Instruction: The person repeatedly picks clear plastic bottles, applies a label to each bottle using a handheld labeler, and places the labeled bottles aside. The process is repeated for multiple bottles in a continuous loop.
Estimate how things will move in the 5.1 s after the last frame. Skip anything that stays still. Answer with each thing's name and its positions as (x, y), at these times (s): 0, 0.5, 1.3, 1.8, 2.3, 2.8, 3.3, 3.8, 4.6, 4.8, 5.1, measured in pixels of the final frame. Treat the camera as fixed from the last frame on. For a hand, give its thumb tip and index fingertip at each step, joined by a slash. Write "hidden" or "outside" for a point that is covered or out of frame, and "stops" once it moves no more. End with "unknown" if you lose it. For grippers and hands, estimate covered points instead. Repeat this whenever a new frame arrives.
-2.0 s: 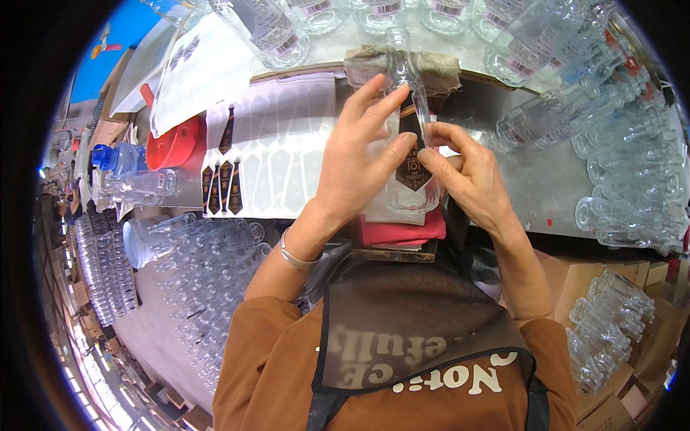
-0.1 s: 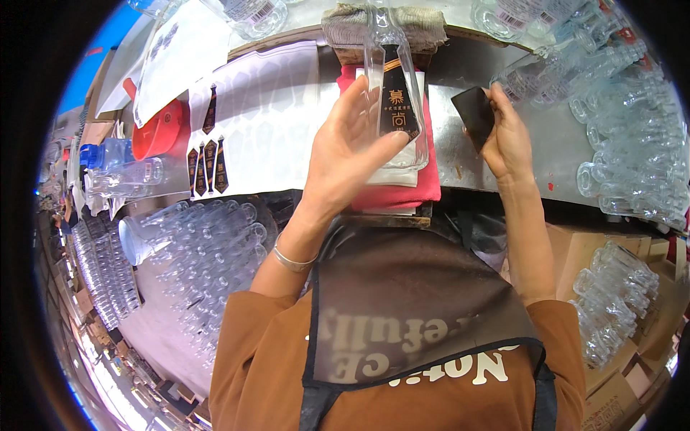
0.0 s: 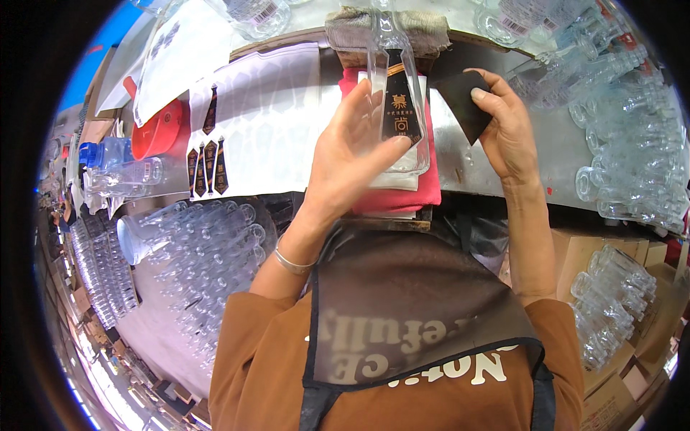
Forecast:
black square scraper: (466, 105) (405, 28) (466, 99) (447, 126) (449, 123) (450, 136) (451, 137) (451, 136) (429, 53) stops
left hand: (407, 141)/(367, 85) (413, 144)/(365, 87) (375, 35)/(397, 62) (376, 37)/(404, 61) (375, 41)/(403, 59) (380, 47)/(401, 61) (370, 44)/(402, 57) (398, 71)/(391, 57) (353, 57)/(381, 60) (342, 54)/(375, 60) (353, 38)/(382, 57)
right hand: (480, 84)/(464, 72) (416, 21)/outside (460, 45)/(440, 48) (431, 77)/(394, 37) (430, 72)/(392, 35) (424, 86)/(400, 47) (431, 85)/(406, 43) (434, 86)/(396, 44) (439, 43)/(426, 14) (428, 70)/(415, 53) (443, 58)/(438, 36)

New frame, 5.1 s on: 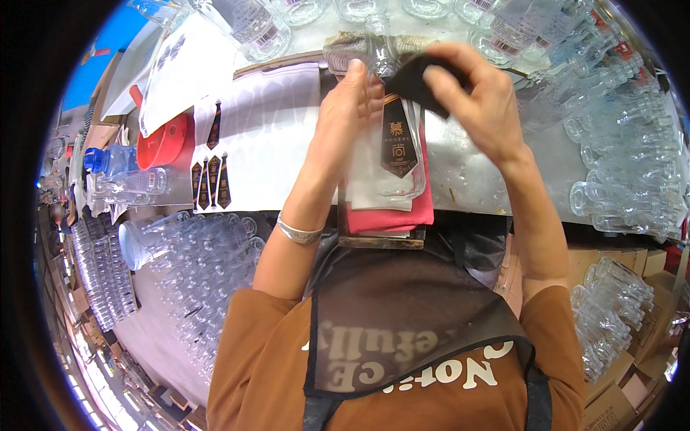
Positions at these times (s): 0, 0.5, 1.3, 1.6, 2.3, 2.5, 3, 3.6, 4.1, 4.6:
clear bottle: (396, 127) (392, 124) (391, 127) (394, 125) (397, 124) (392, 127) (387, 124) (384, 122) (392, 121) (388, 108)
black square scraper: (420, 83) (451, 88) (427, 74) (424, 88) (406, 56) (405, 220) (428, 156) (364, 135) (397, 133) (455, 230)
left hand: (348, 64)/(377, 81) (370, 60)/(383, 84) (369, 66)/(399, 79) (339, 70)/(372, 71) (395, 196)/(343, 116) (395, 198)/(340, 116) (387, 198)/(338, 118) (396, 198)/(337, 121) (394, 194)/(341, 119) (399, 192)/(356, 119)
right hand: (432, 84)/(427, 62) (467, 78)/(471, 58) (434, 59)/(437, 41) (409, 81)/(391, 60) (417, 72)/(413, 49) (418, 195)/(401, 187) (439, 154)/(428, 132) (390, 130)/(378, 119) (421, 150)/(411, 134) (433, 156)/(422, 145)

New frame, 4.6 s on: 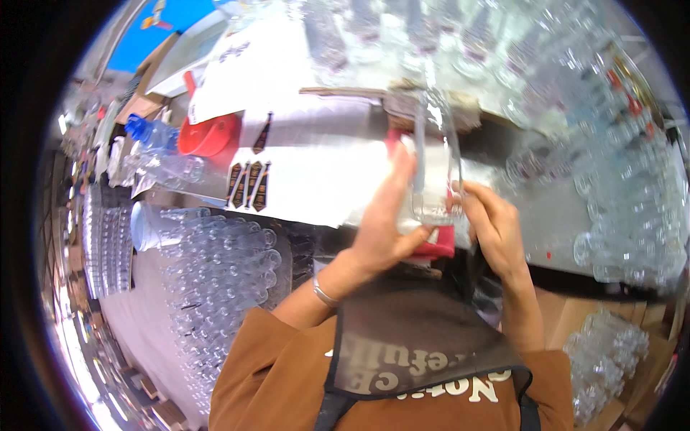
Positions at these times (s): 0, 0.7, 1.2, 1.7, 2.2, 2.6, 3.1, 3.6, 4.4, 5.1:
clear bottle: (436, 151) (429, 163) (429, 163) (428, 149) (430, 156) (433, 160) (431, 163) (430, 164) (429, 164) (430, 151)
black square scraper: (472, 264) (493, 245) (491, 253) (458, 268) (463, 252) (468, 239) (459, 239) (487, 181) hidden hidden
clear barcode label: hidden (251, 51) (273, 87) (416, 111) (430, 160) (431, 167) (429, 168) (430, 168) (433, 169) (431, 153)
left hand: (429, 225)/(406, 155) (277, 54)/(257, 55) (273, 105)/(269, 92) (415, 180)/(409, 121) (428, 188)/(440, 149) (418, 177)/(427, 137) (426, 184)/(432, 141) unknown
right hand: (463, 198)/(454, 188) (490, 192)/(491, 176) (488, 198)/(490, 183) (437, 229)/(455, 174) (429, 227)/(451, 174) (453, 180)/(452, 162) (441, 180)/(446, 160) (499, 168)/(490, 157) (453, 199)/(441, 183) (441, 180)/(434, 167)

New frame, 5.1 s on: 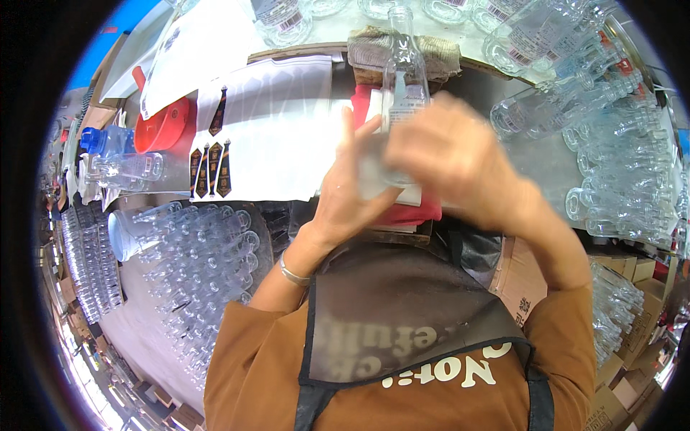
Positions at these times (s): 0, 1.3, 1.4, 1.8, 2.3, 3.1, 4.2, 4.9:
clear bottle: (405, 102) (402, 101) (413, 112) (462, 162) (565, 151) hidden (553, 147) (553, 147)
clear bottle: (606, 205) (606, 205) (606, 205) (606, 205) (606, 205) (512, 171) (411, 114) (420, 115)
black square scraper: hidden (399, 187) (459, 104) (523, 223) (580, 180) (609, 215) hidden (474, 214)
clear barcode label: (406, 106) (407, 120) (420, 129) (472, 179) hidden hidden hidden hidden
left hand: (394, 186)/(342, 104) (370, 171)/(339, 99) (377, 128)/(353, 82) (449, 211)/(447, 110) (455, 203)/(475, 133) (470, 221)/(483, 127) (395, 152)/(382, 112) (256, 209)/(233, 178)
right hand: (422, 135)/(412, 121) (423, 162)/(409, 141) (465, 101)/(446, 82) (511, 144)/(515, 107) (583, 128)/(593, 119) (599, 136)/(598, 104) (422, 166)/(432, 129) (467, 153)/(463, 130)

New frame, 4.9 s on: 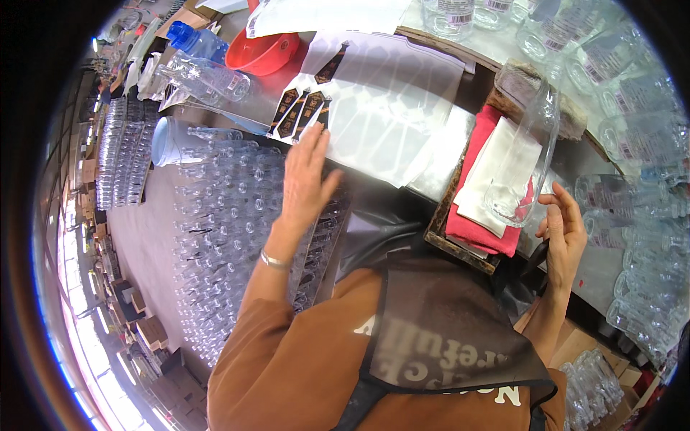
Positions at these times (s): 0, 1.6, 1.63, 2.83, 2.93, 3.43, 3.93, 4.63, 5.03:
clear bottle: (525, 156) (508, 157) (508, 157) (510, 150) (510, 150) (508, 152) (509, 153) (508, 155) (506, 158)
black square scraper: (535, 262) hidden hidden (520, 251) (520, 251) (522, 250) (561, 184) (563, 171) (547, 188)
black tie-shaped label: (320, 121) (539, 167) (539, 167) (536, 166) stops
left hand: (335, 172)/(327, 133) (517, 177)/(541, 136) (517, 177)/(541, 136) (508, 180)/(503, 127) (509, 181)/(504, 128) (507, 174)/(502, 128) (504, 176)/(501, 128) (525, 95)/(518, 115) (527, 100)/(524, 124)
right hand: (551, 207)/(554, 185) (519, 194)/(541, 155) (519, 194)/(541, 154) (527, 190)/(534, 165) (527, 189)/(535, 164) (531, 186)/(528, 166) (576, 176)/(572, 161) (577, 134)/(559, 141) (550, 115)/(539, 140)

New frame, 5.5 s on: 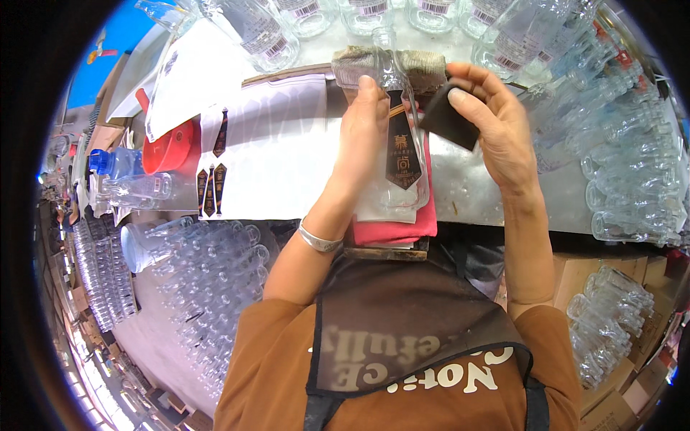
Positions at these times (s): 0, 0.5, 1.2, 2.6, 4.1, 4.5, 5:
black square scraper: (450, 117) (424, 46) (440, 173) (383, 170) hidden (461, 218) (488, 233)
black tie-shaped label: (401, 144) (403, 145) (400, 145) (405, 128) (399, 141) hidden hidden
left hand: (357, 77)/(394, 86) (366, 67)/(395, 104) (379, 77)/(399, 93) (402, 204)/(348, 126) (399, 205)/(352, 130) (416, 209)/(365, 120) (252, 100)/(210, 83)
right hand: (457, 82)/(446, 69) (427, 42)/(417, 21) (436, 122)/(400, 85) (410, 176)/(389, 160) (407, 225)/(389, 218) (445, 148)/(415, 170) (472, 178)/(476, 154)

